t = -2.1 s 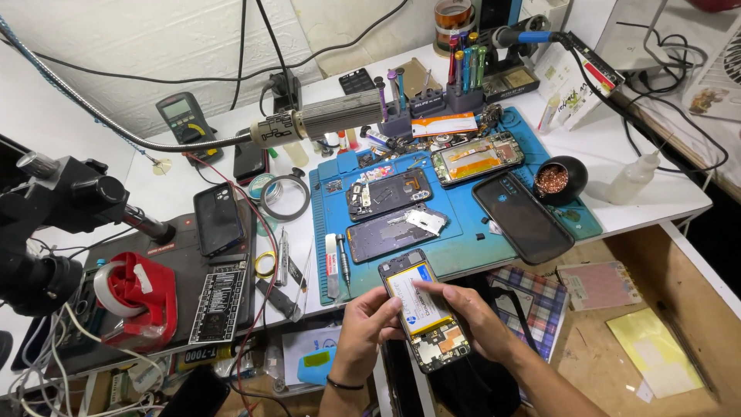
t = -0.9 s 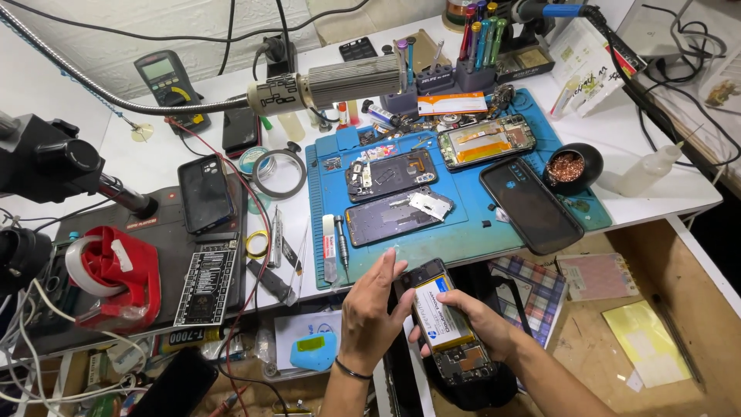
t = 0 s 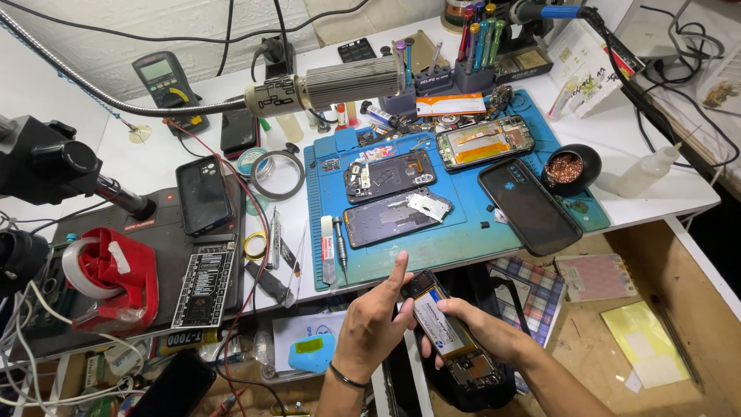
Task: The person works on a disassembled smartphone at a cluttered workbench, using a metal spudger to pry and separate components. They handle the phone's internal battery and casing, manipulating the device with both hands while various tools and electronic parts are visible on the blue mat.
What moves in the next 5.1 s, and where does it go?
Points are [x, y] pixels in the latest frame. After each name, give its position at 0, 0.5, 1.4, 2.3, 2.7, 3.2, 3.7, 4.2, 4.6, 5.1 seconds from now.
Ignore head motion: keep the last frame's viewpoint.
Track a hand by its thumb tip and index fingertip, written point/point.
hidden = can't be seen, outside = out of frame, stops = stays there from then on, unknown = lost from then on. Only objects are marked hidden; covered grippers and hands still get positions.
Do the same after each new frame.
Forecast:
small black phone speaker cover: [419, 284] [421, 286] [419, 286] [426, 282] [426, 279] [425, 279] [425, 283] [430, 288] [435, 291] [423, 285]
left hand: [408, 304]/[400, 255] [394, 293]/[413, 273] [405, 307]/[402, 266] [406, 300]/[416, 272] [411, 297]/[416, 270] [400, 305]/[403, 257] [369, 284]/[355, 253] [373, 280]/[374, 257] [372, 279]/[378, 260] [372, 278]/[379, 263]
right hand: [437, 298]/[419, 328] [433, 300]/[411, 332] [436, 298]/[409, 333] [435, 299]/[417, 332] [434, 297]/[417, 328] [439, 295]/[412, 332] [459, 292]/[406, 297] [460, 298]/[409, 291] [462, 299]/[417, 292] [452, 292]/[406, 289]

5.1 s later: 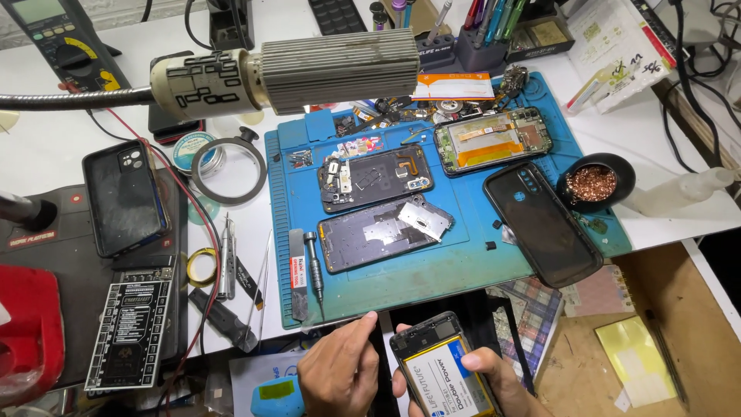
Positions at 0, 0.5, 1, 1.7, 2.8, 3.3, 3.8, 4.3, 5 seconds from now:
opened smartphone with exposed battery: [449, 382] [446, 376] [447, 375] [449, 392] [463, 387] [466, 384] [465, 382] [465, 382] outside
small black phone speaker cover: [425, 334] [424, 325] [425, 317] [417, 330] [436, 323] [447, 315] [450, 312] [449, 311] [465, 358]
left hand: [362, 335]/[372, 316] [362, 334]/[372, 318] [359, 336]/[372, 320] [398, 348]/[398, 320] [407, 342]/[428, 316] [422, 331]/[430, 304] [426, 323]/[429, 302] [428, 323]/[427, 303] [427, 401]/[414, 345]
right hand: [464, 351]/[401, 333] [461, 343]/[401, 319] [458, 334]/[402, 318] [443, 343]/[405, 369] [464, 340]/[413, 380] [471, 336]/[415, 377] [474, 333]/[417, 374] [471, 336]/[416, 379] [518, 383]/[435, 389]

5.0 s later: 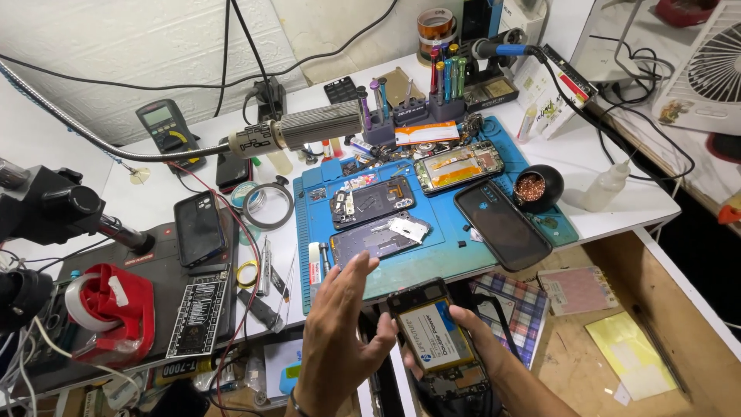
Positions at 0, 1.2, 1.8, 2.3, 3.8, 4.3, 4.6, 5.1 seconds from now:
opened smartphone with exposed battery: [438, 342] [417, 332] [418, 333] [414, 335] [407, 350] [429, 333] [444, 321] [471, 301]
small black phone speaker cover: [417, 295] [397, 294] [398, 297] [393, 300] hidden hidden hidden hidden
left hand: [385, 315]/[361, 257] [389, 317]/[399, 321] [388, 313]/[400, 315] [370, 310]/[393, 317] [383, 337]/[379, 315] unknown
right hand: [451, 307]/[400, 322] [428, 296]/[381, 330] [430, 300]/[388, 331] [428, 303]/[385, 339] [413, 321]/[400, 351] unknown

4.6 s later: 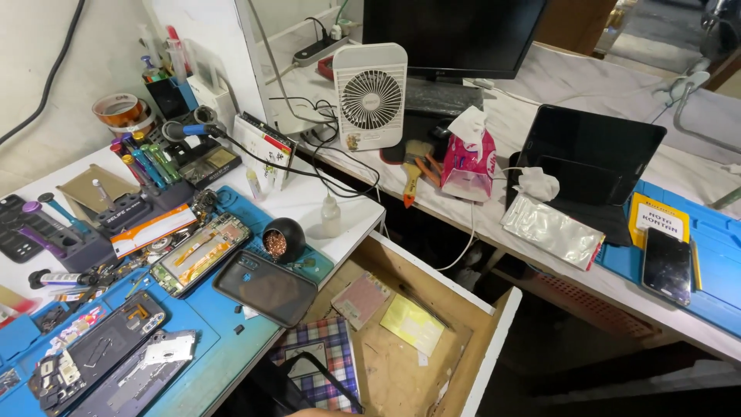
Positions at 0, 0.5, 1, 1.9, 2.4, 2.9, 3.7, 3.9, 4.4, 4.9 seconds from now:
opened smartphone with exposed battery: outside [258, 392] [242, 391] [253, 395] [255, 390] [256, 387] [249, 377] [254, 371] [262, 363] [251, 374]
small black phone speaker cover: hidden hidden [187, 401] [192, 394] [197, 385] [200, 387] outside outside [146, 354] [146, 353]

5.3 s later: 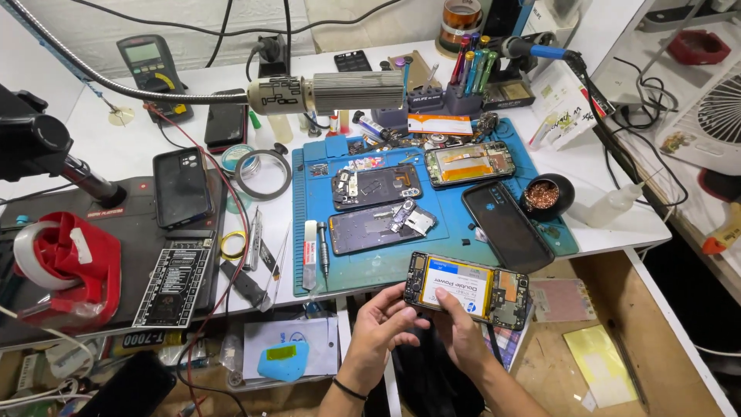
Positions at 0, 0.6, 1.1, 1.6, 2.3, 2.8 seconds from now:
opened smartphone with exposed battery: [467, 291] [454, 301] [434, 282] [445, 281] [419, 316] [419, 313]
left hand: [415, 311]/[414, 286] [420, 308]/[414, 298] [409, 301]/[400, 286] [383, 291]/[411, 288] [400, 302]/[410, 305] [401, 304]/[410, 298]
right hand: [438, 290]/[427, 275] [426, 304]/[411, 289] [428, 301]/[413, 286] [447, 293]/[429, 280] [423, 317]/[409, 321] [432, 302]/[423, 292]

